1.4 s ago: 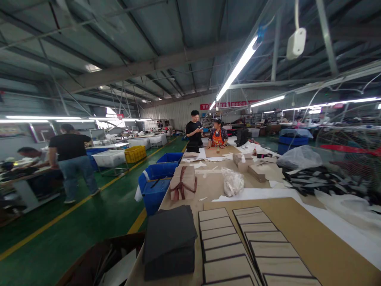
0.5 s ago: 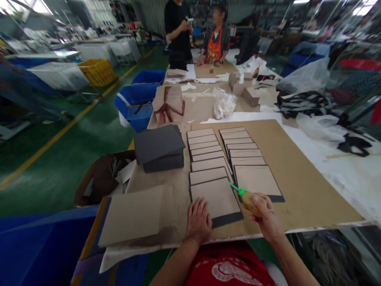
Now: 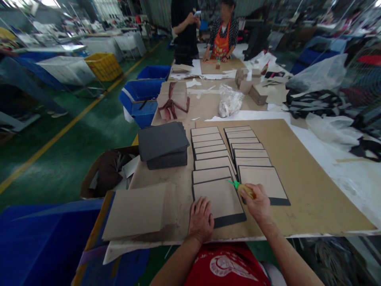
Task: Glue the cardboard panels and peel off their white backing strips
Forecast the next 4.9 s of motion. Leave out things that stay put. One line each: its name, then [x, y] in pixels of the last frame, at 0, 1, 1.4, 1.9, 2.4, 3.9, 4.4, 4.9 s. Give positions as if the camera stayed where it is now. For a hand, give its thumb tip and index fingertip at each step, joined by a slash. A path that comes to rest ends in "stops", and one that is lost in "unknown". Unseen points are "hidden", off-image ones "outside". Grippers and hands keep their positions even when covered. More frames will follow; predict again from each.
glue bottle with green nozzle: [246, 191] [237, 194] [228, 197] [224, 198] [213, 200] [242, 182] [227, 182] [223, 182]
right hand: [243, 190]/[245, 187] [236, 195]/[233, 190] [229, 196]/[225, 191] [225, 197]/[221, 192] [213, 200]/[210, 195] [240, 181]/[242, 179] [227, 181]/[227, 178] [223, 182]/[221, 178]

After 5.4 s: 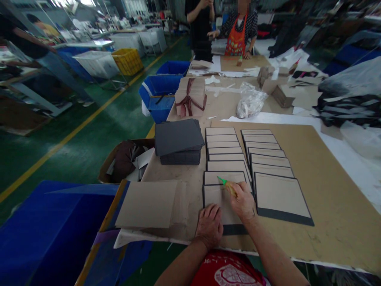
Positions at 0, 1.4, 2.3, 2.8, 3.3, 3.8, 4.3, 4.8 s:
glue bottle with green nozzle: [230, 188] [242, 183] [247, 172] [238, 172] [232, 174] [250, 173] [250, 165] [253, 163]
right hand: [231, 188]/[229, 184] [238, 182]/[240, 179] [243, 172]/[242, 169] [236, 172]/[235, 169] [229, 173]/[228, 170] [246, 172]/[246, 169] [248, 163]/[249, 162] [251, 160]/[252, 160]

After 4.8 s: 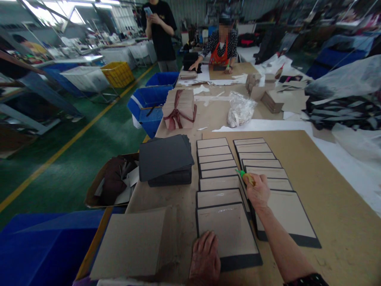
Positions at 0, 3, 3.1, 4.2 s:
glue bottle with green nozzle: [249, 180] [238, 170] [237, 170] [214, 175]
right hand: [247, 177]/[248, 176] [237, 169]/[236, 168] [235, 169]/[234, 168] [214, 174]/[212, 172]

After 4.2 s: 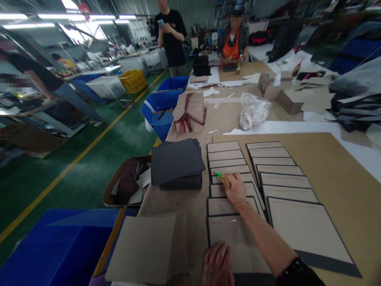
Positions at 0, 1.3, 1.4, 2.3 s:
glue bottle with green nozzle: [226, 180] [248, 168] [243, 169] [228, 170]
right hand: [226, 180]/[224, 177] [245, 167]/[245, 166] [241, 167]/[240, 166] [228, 169]/[226, 167]

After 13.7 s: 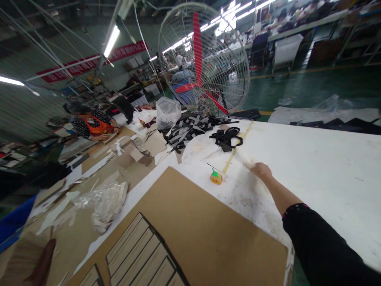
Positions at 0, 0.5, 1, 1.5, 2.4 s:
bunch of white strips: [246, 162] [254, 182] outside outside outside
right hand: [253, 169]/[254, 169] [247, 179]/[247, 181] outside outside outside

